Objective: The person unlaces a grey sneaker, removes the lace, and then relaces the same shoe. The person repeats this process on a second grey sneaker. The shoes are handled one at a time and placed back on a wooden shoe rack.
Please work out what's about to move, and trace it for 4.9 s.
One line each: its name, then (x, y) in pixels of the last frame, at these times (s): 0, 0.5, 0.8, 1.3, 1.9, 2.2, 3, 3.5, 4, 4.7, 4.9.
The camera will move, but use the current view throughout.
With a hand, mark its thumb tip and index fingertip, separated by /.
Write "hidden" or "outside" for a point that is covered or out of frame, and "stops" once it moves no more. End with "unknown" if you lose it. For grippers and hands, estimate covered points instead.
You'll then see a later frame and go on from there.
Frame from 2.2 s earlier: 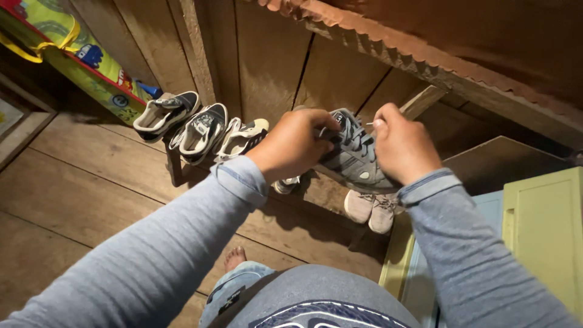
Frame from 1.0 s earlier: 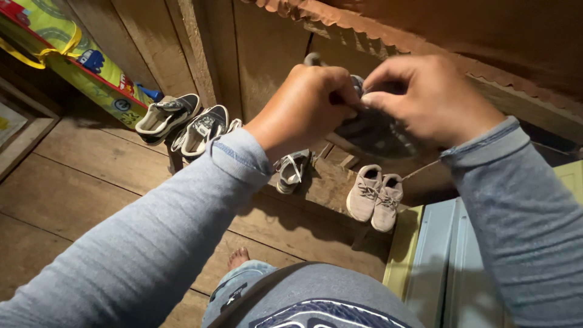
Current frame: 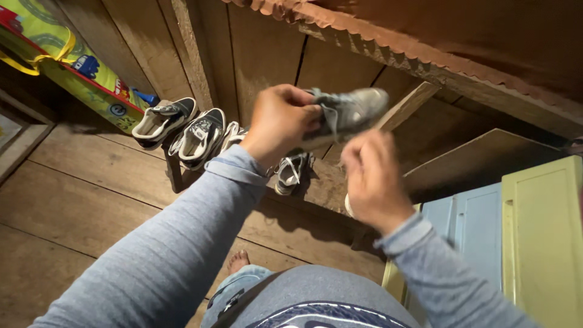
grey sneaker with grey laces: (335, 114) (328, 108) (339, 107) (321, 98) (344, 112) (343, 126) (330, 150) (321, 138) (330, 156) (356, 111) (377, 109)
left hand: (318, 107)/(314, 104) (311, 107)/(307, 103) (318, 113)/(317, 107) (307, 104)/(302, 94) (314, 88)/(328, 99) (321, 98)/(332, 109) (330, 135)/(323, 118) (329, 140)/(327, 128) (330, 136)/(328, 133) (334, 102)/(350, 110) (356, 107)/(369, 115)
right hand: (348, 155)/(350, 157) (334, 182)/(334, 180) (336, 132)/(338, 135) (325, 173)/(329, 165) (388, 100)/(378, 101) (380, 110)/(371, 112) (342, 101)/(348, 126) (342, 106)/(338, 115) (351, 99)/(349, 124) (388, 106)/(399, 113) (405, 90)/(403, 99)

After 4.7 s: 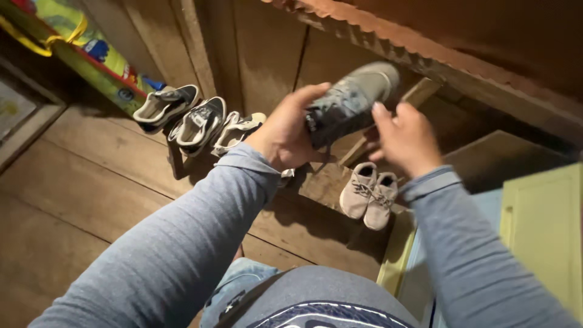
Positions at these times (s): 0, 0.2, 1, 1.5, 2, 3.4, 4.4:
grey sneaker with grey laces: (346, 105) (369, 103) (321, 69) (316, 56) (309, 70) (309, 63) (324, 102)
left hand: (324, 94)/(341, 103) (347, 100)/(361, 109) (298, 83)/(313, 80) (282, 67)/(313, 70) (293, 68)/(325, 75) (294, 67)/(310, 73) (307, 83)/(320, 93)
right hand: (380, 101)/(393, 109) (398, 84)/(397, 94) (331, 120)/(332, 135) (318, 106)/(319, 118) (313, 96)/(317, 98) (314, 106)/(317, 108) (325, 130)/(320, 145)

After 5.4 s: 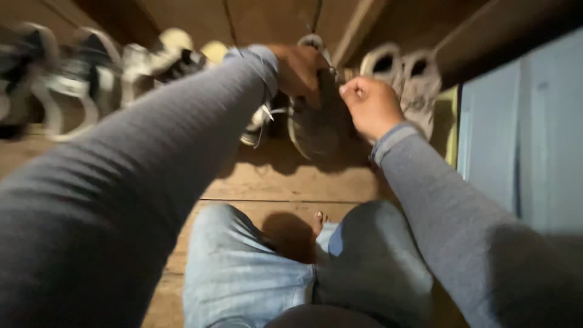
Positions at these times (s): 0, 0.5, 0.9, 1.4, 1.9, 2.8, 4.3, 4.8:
grey sneaker with grey laces: (317, 105) (322, 121) (327, 141) (325, 149) (323, 150) (326, 152) stops
left hand: (311, 106)/(318, 87) (300, 118)/(302, 109) (310, 128)/(311, 125) (322, 137)/(319, 138) (316, 136)/(322, 126) (328, 127)/(328, 109) (343, 117)/(343, 119) (343, 132)/(338, 130)
right hand: (342, 88)/(346, 91) (352, 123)/(352, 120) (335, 140)/(337, 138) (334, 139)/(335, 139) (341, 140)/(348, 129) (364, 155)/(365, 155) (362, 111)/(359, 109) (345, 121)/(337, 122)

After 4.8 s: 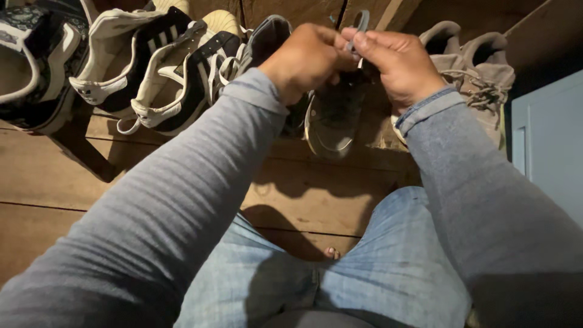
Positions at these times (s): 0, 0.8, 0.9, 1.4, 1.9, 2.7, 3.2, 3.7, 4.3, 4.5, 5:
grey sneaker with grey laces: (336, 98) (340, 93) (340, 94) (340, 93) (344, 92) (341, 95) (344, 111) (336, 111) (323, 115) (323, 120) (338, 114)
left hand: (357, 60)/(350, 61) (369, 36)/(370, 4) (340, 11)/(345, 13) (328, 61)/(327, 35) (313, 97)/(312, 92) (364, 51)/(366, 41) (354, 83)/(348, 80) (323, 94)/(310, 95) (310, 92)/(304, 86) (327, 102)/(330, 96) (319, 109)/(321, 105)
right hand: (358, 38)/(347, 44) (372, 40)/(364, 50) (378, 50)/(371, 59) (381, 93)/(386, 66) (385, 91)/(405, 59) (368, 62)/(369, 42) (370, 76)/(366, 70) (360, 110)/(358, 119) (357, 116)/(359, 122) (325, 154)/(330, 151) (349, 142)/(358, 137)

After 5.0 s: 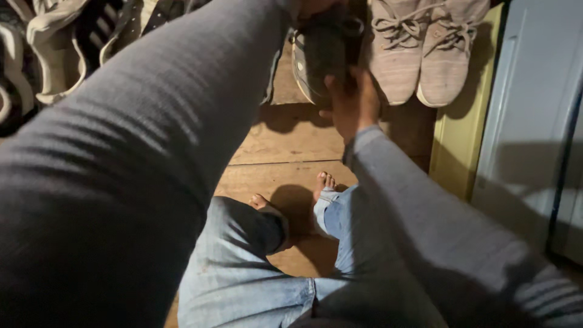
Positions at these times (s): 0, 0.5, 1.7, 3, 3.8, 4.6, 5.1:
grey sneaker with grey laces: (321, 44) (313, 22) stops
grey sneaker with side stripes: (170, 44) (170, 44) (116, 50) hidden hidden hidden hidden
left hand: (298, 41)/(301, 35) (193, 26)/(190, 17) (189, 57)/(197, 52) unknown
right hand: (335, 76)/(348, 68) (290, 77)/(301, 82) (218, 70)/(221, 77) unknown

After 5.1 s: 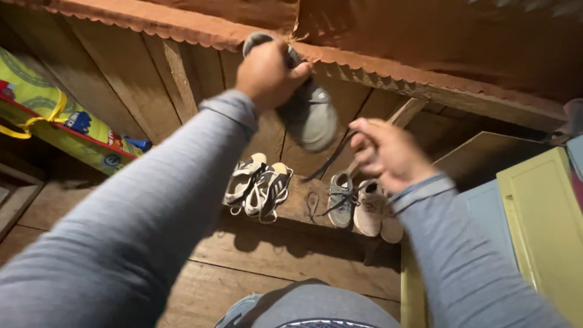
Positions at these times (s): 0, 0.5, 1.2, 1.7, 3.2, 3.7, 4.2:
grey sneaker with side stripes: (296, 96) (305, 161) (310, 167) (310, 133) (316, 142) stops
left hand: (312, 70)/(292, 59) (341, 136)/(349, 111) (346, 143)/(337, 143) (352, 84)/(338, 66) (323, 109)/(320, 125) (325, 113)/(319, 128) (328, 118)/(321, 130)
right hand: (359, 121)/(351, 127) (393, 73)/(386, 61) (400, 118)/(402, 100) (350, 120)/(331, 123) (339, 126)/(336, 127) (333, 125)/(338, 121) (338, 137)/(340, 130)

